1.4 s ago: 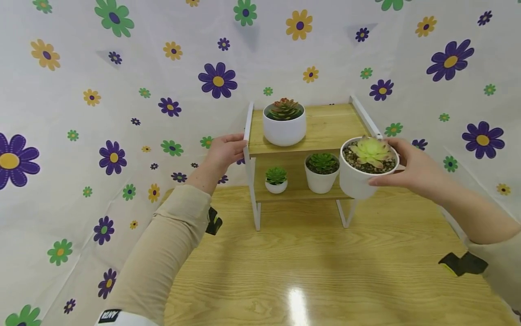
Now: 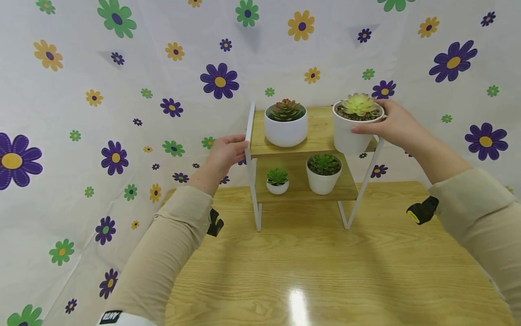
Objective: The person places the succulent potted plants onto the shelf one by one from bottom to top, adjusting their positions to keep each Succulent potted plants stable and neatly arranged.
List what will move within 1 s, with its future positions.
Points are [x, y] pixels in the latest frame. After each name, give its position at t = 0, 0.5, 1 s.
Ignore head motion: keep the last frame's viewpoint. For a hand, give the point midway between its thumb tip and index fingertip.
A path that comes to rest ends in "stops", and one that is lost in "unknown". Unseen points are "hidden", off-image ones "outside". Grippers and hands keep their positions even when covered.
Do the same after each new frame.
white pot with pale green succulent: [357, 124] [350, 119] [347, 115]
right hand: [349, 114] [344, 109] [340, 105]

